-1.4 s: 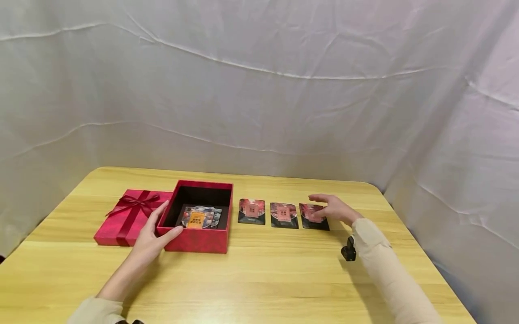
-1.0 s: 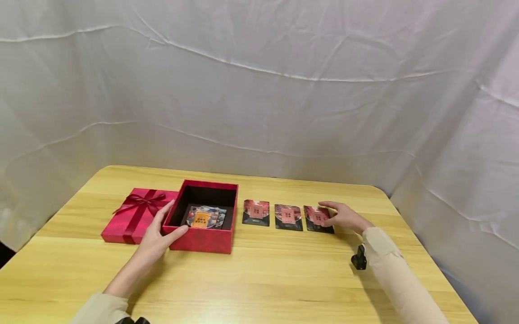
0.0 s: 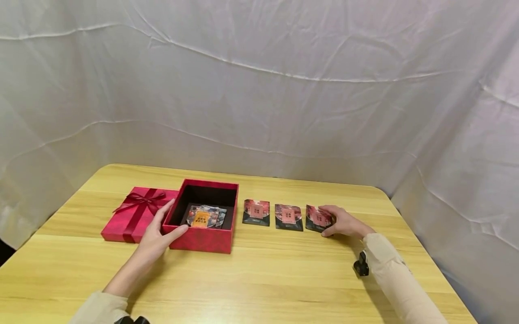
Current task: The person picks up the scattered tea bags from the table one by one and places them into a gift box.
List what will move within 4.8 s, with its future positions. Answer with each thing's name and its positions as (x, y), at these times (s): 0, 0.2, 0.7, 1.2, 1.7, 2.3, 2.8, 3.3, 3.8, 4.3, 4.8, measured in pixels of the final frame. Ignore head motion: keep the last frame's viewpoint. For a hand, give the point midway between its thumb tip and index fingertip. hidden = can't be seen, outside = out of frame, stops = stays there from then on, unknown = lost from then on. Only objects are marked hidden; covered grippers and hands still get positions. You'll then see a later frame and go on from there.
red and black tea bag: (319, 219) (320, 218) (321, 217) (320, 217) (318, 213) (306, 213) (297, 212) (289, 212) (283, 213) (274, 216) (261, 218)
right hand: (321, 220) (320, 219) (321, 216) (320, 217) (319, 214) (308, 213) (299, 213) (291, 212) (285, 213) (277, 217) (263, 218)

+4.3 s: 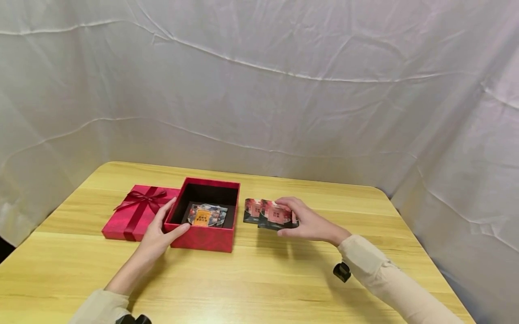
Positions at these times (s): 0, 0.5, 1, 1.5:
red and black tea bag: (276, 215) (263, 217) (253, 213) (243, 203)
right hand: (278, 217) (265, 218) (255, 213) (244, 203)

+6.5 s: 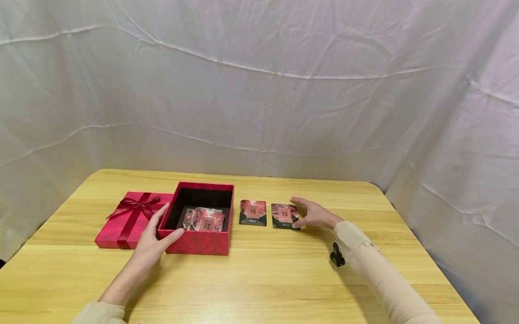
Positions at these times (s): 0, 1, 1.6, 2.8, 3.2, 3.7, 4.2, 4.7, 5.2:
red and black tea bag: (285, 216) (285, 215) (285, 216) (286, 216) (288, 216) (288, 215) (286, 212) (277, 213) (272, 215)
right hand: (292, 212) (290, 215) (290, 216) (290, 217) (293, 216) (292, 215) (292, 213) (283, 215) (277, 215)

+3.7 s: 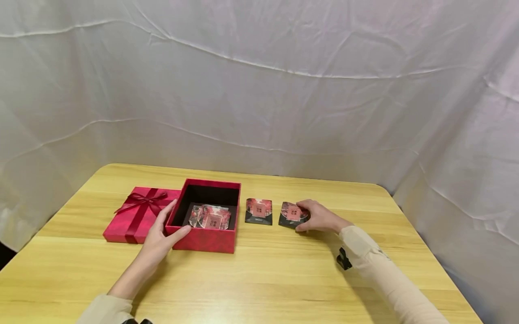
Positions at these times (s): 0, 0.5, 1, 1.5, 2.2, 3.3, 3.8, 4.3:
red and black tea bag: (294, 215) (293, 213) (284, 213) (279, 215) (271, 213) (242, 203) (229, 197) hidden
right hand: (298, 215) (298, 213) (289, 215) (284, 215) (276, 214) (246, 204) (234, 197) unknown

